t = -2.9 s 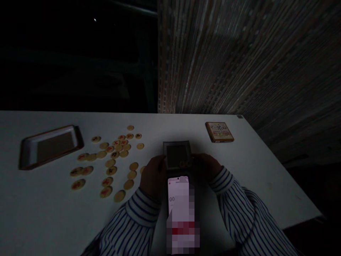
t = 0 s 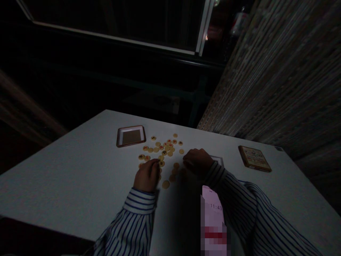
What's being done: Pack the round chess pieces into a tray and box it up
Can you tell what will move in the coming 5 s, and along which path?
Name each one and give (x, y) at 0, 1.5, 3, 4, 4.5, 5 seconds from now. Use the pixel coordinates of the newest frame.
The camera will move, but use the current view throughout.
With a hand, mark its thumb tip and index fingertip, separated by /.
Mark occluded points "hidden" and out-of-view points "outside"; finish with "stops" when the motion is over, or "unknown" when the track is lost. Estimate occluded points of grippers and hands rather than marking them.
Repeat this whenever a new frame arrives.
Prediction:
round wooden chess piece with dark character: (162, 164) (161, 165) (176, 162) (202, 163) (212, 164) hidden
left hand: (157, 164)/(159, 160) (157, 167)/(159, 161) (175, 162)/(174, 159) (204, 167)/(200, 160) (214, 164)/(211, 160) (212, 166)/(210, 162)
right hand: (185, 163)/(183, 160) (162, 167)/(165, 162) (179, 167)/(178, 163) (205, 172)/(201, 165) (217, 168)/(211, 164) (217, 168)/(212, 164)

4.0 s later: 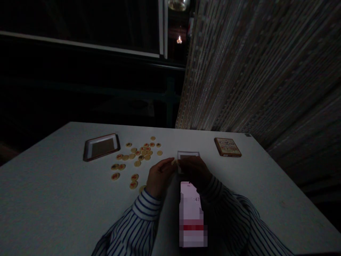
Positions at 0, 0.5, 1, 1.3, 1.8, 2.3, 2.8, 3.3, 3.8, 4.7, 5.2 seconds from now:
round wooden chess piece with dark character: (175, 161) (186, 161) hidden hidden hidden hidden hidden hidden hidden hidden hidden
left hand: (176, 165)/(174, 159) (187, 160)/(185, 157) (186, 162)/(186, 159) (184, 161)/(185, 160) (181, 159)/(183, 157) (177, 161)/(178, 159) (178, 166)/(180, 161) stops
right hand: (179, 170)/(175, 164) (190, 164)/(185, 161) (191, 164)/(187, 161) (189, 164)/(186, 160) (182, 162)/(183, 161) (191, 164)/(188, 163) (189, 168)/(189, 168) (189, 170)/(188, 170) stops

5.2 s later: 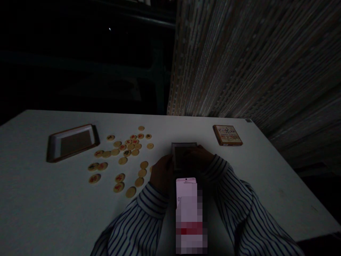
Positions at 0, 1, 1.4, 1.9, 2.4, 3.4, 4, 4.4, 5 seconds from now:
left hand: (173, 162)/(174, 155) (172, 162)/(174, 156) (173, 162)/(174, 156) (172, 162)/(175, 156) (173, 163)/(175, 156) (179, 167)/(184, 160) stops

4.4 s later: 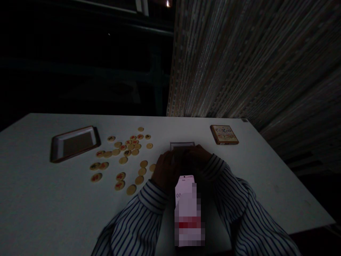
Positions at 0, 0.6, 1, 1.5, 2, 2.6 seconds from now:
left hand: (179, 165)/(182, 157) (179, 166)/(182, 157) (178, 166)/(181, 157) (173, 162)/(176, 158) (150, 158)/(152, 152) (138, 184)/(141, 176)
right hand: (184, 164)/(182, 163) (183, 163)/(182, 162) (184, 164)/(183, 163) (191, 152)/(189, 152) (192, 149)/(191, 150) (175, 168)/(177, 167)

